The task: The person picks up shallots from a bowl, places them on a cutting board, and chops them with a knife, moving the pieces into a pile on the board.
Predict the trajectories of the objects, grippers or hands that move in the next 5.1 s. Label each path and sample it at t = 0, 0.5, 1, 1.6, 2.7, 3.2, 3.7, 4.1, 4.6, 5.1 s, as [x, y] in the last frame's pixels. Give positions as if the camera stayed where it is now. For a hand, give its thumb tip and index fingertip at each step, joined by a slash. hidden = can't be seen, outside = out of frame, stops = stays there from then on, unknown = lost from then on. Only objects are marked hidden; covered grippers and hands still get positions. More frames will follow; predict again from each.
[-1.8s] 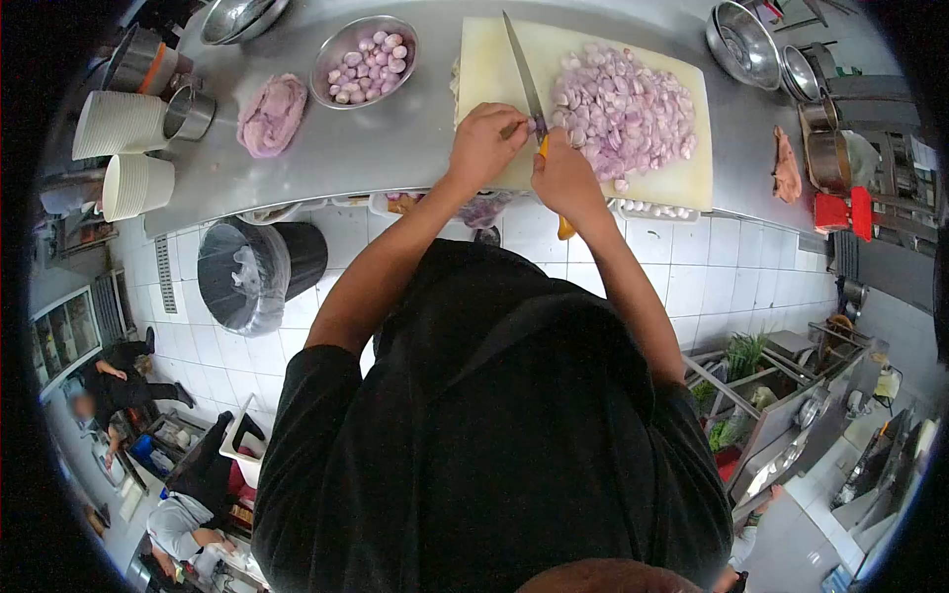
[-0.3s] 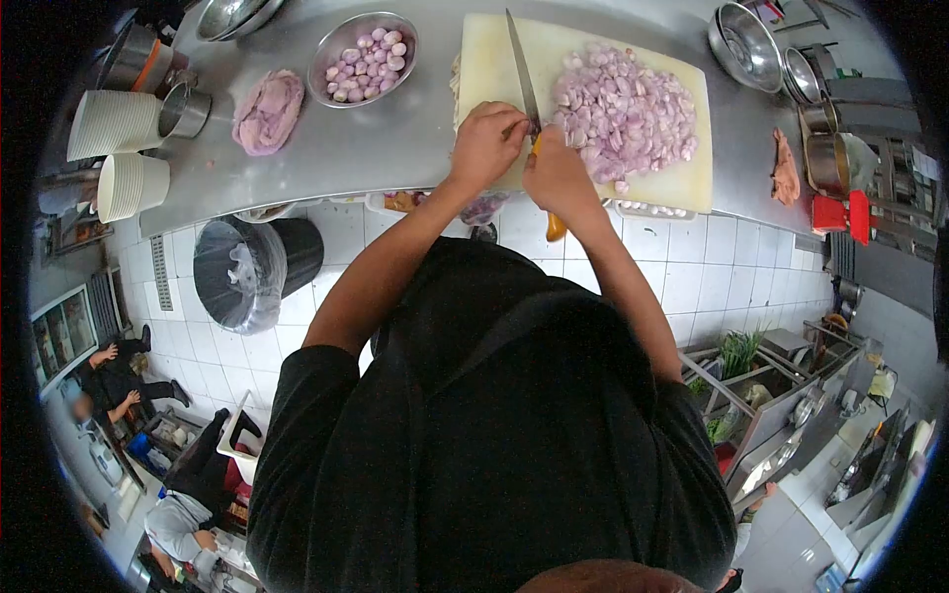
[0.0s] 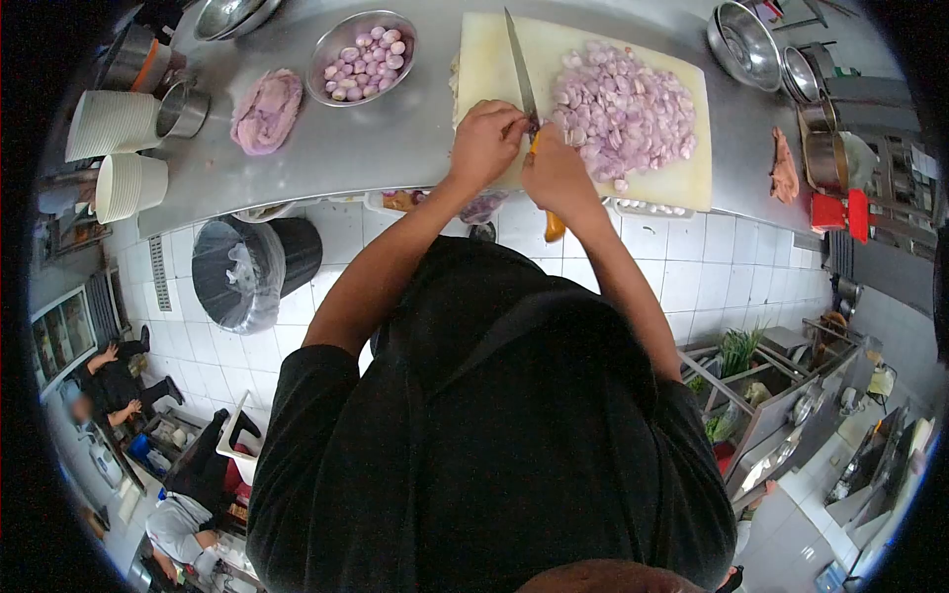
knife with orange handle: [531, 119] [538, 124] [530, 115] [560, 114] [536, 142] [528, 143] [529, 146] [531, 147] [530, 152] [534, 157]
left hand: [524, 125]/[522, 120] [521, 123]/[521, 119] [520, 124]/[522, 115] [525, 124]/[523, 109] [516, 130]/[508, 117] [514, 130]/[509, 129] stops
right hand: [533, 148]/[544, 141] [543, 157]/[554, 151] [533, 151]/[544, 139] [560, 142]/[568, 135] [536, 171]/[550, 163] [529, 180]/[540, 165] [531, 183]/[541, 168] [535, 186]/[543, 169] [530, 193]/[540, 176] [537, 196]/[545, 180]

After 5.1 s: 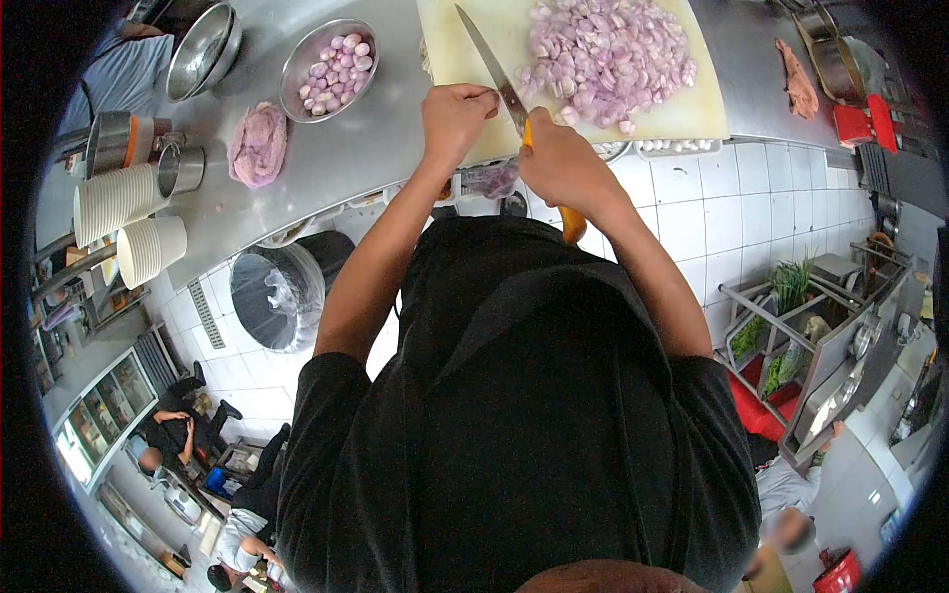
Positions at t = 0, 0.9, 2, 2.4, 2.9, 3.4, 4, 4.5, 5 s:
knife with orange handle: [519, 117] [517, 118] [507, 99] [519, 94] [554, 68] [510, 85] [509, 87] [540, 82] [521, 90]
peeled purple shallot: hidden hidden hidden hidden hidden hidden [334, 49] [489, 83] [488, 89]
left hand: [491, 97]/[491, 99] [491, 97]/[490, 100] [494, 95]/[491, 101] [455, 105]/[454, 96] [372, 107]/[364, 96] [363, 63]/[340, 70] [344, 57]/[338, 62] [490, 99]/[478, 83] [496, 84]/[489, 79]
right hand: [532, 156]/[538, 138] [530, 156]/[536, 141] [512, 127]/[525, 115] [528, 125]/[539, 110] [560, 100]/[569, 85] [517, 125]/[530, 108] [512, 125]/[529, 112] [542, 113]/[560, 95] [530, 119]/[543, 102]

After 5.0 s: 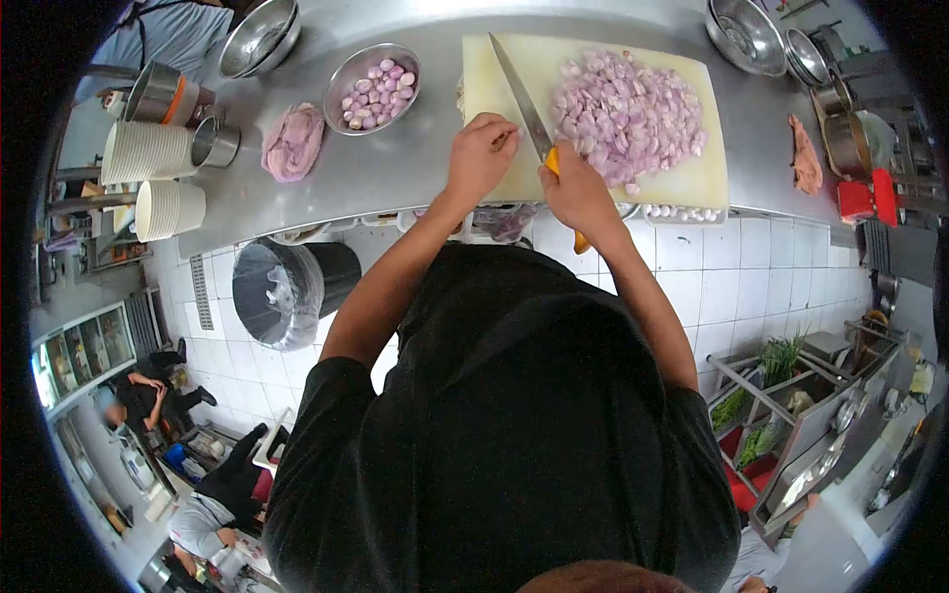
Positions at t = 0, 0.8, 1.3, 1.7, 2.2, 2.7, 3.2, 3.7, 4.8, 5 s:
knife with orange handle: [541, 142] [530, 132] [535, 131] [531, 125] [548, 135] [536, 139] [531, 130] stops
right hand: [545, 170]/[559, 157] [529, 162]/[543, 150] [538, 160]/[550, 147] [533, 157]/[546, 145] [551, 160]/[565, 146] [536, 169]/[551, 155] [536, 161]/[548, 150] stops

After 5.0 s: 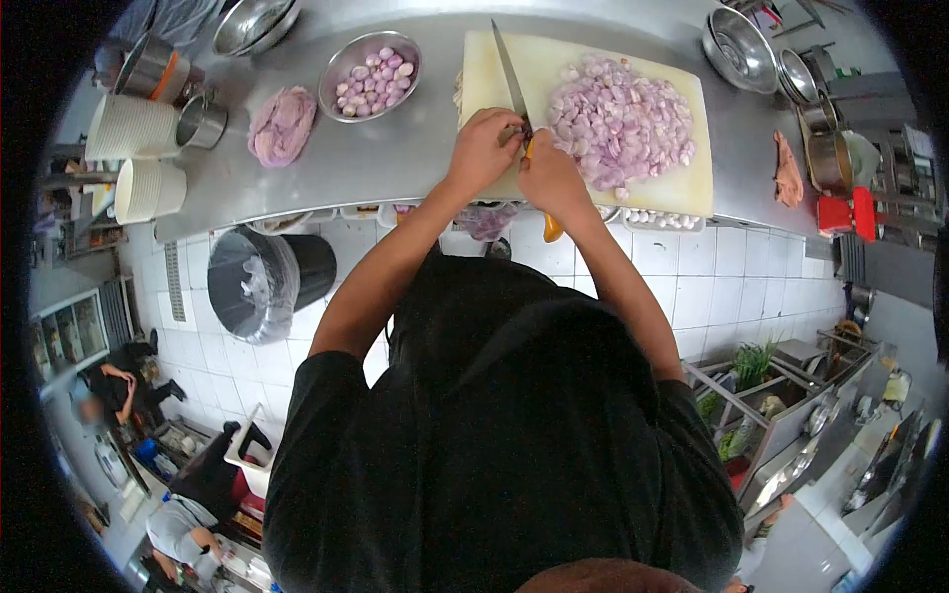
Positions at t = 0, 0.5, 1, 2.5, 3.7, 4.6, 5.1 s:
knife with orange handle: [526, 127] [547, 147] [544, 156] [541, 149] [524, 125] [552, 134] [559, 133]
left hand: [521, 134]/[519, 125] [525, 126]/[519, 126] [521, 127]/[519, 131] [518, 127]/[515, 130] [517, 121]/[516, 122] [392, 59]/[381, 45] [390, 58]/[381, 48]
right hand: [527, 159]/[539, 148] [549, 179]/[561, 164] [548, 191]/[556, 178] [543, 175]/[553, 168] [525, 150]/[536, 143] [552, 168]/[567, 146] [561, 165]/[573, 146]

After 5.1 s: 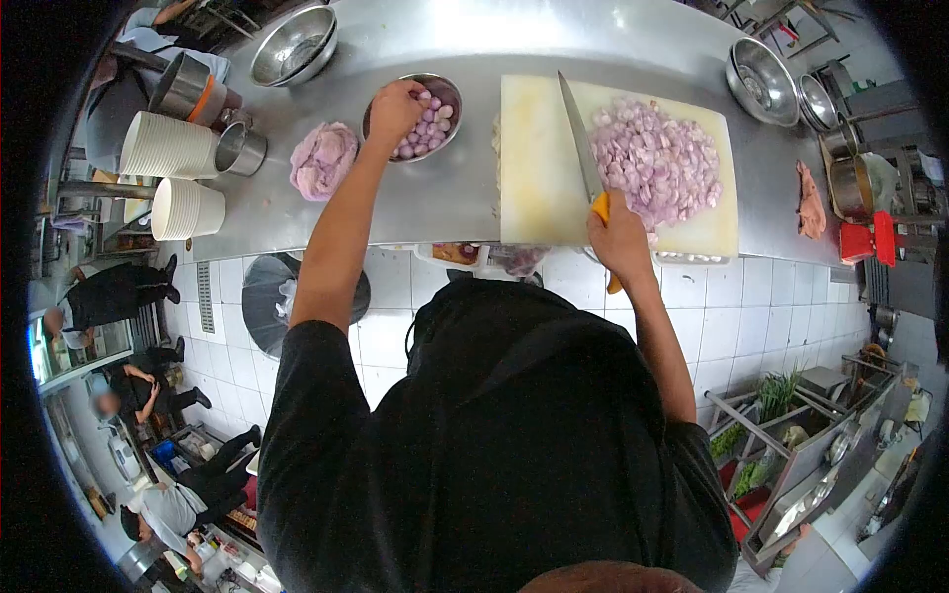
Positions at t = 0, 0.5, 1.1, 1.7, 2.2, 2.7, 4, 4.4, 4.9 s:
knife with orange handle: [593, 182] [589, 186] [580, 192] [580, 183] [568, 173] [582, 182] [572, 180] [563, 172] [564, 177]
peeled purple shallot: [423, 96] [546, 163] [562, 178] stops
left hand: [430, 101]/[421, 90] [547, 172]/[545, 156] [559, 186]/[559, 173] [559, 185]/[559, 171] [560, 189]/[560, 172] [565, 192]/[564, 169] [554, 185]/[555, 178] stops
right hand: [595, 214]/[607, 195] [590, 218]/[602, 204] [579, 220]/[591, 206] [582, 210]/[593, 199] [567, 206]/[579, 194] [584, 208]/[597, 198] [573, 211]/[584, 204] [568, 203]/[578, 193] [567, 208]/[577, 199]

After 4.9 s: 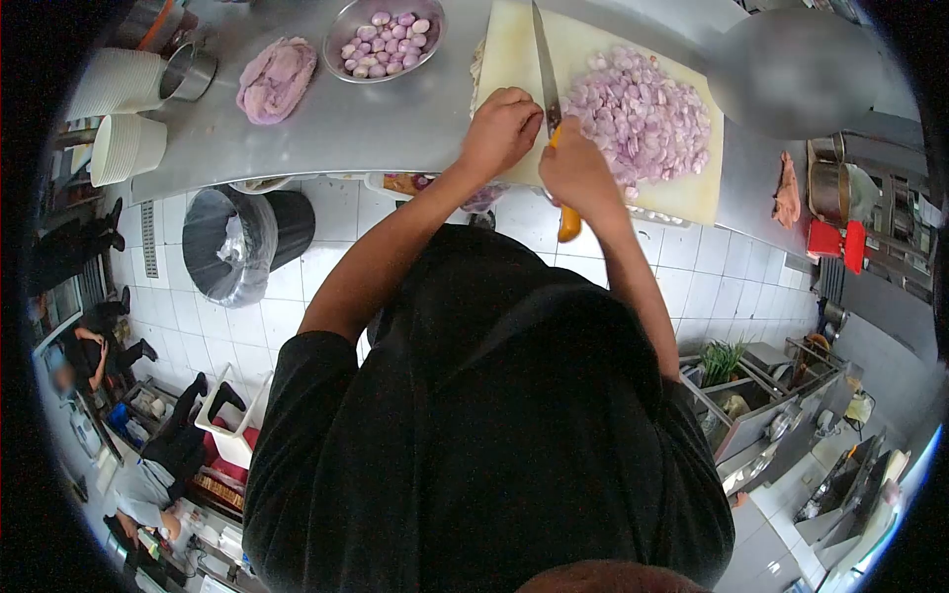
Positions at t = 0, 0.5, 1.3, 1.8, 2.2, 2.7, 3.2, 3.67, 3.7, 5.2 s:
knife with orange handle: [553, 114] [548, 109] [553, 117] [554, 107] [575, 117] [562, 128] [583, 129] [576, 127] [574, 126] [562, 119]
peeled purple shallot: hidden hidden hidden hidden hidden hidden [420, 11] [544, 124] [544, 122] [536, 120]
left hand: [536, 120]/[539, 113] [539, 121]/[539, 113] [537, 120]/[540, 113] [540, 122]/[542, 111] [529, 114]/[532, 101] [424, 31]/[419, 18] [433, 16]/[427, 7] [548, 132]/[547, 111] [547, 131]/[546, 110] [540, 129]/[540, 119]
right hand: [551, 148]/[562, 140] [549, 142]/[559, 132] [554, 148]/[564, 143] [552, 139]/[563, 131] [570, 143]/[587, 133] [560, 161]/[574, 144] [577, 162]/[592, 147] [569, 158]/[585, 145] [568, 157]/[584, 144] [559, 153]/[572, 140]

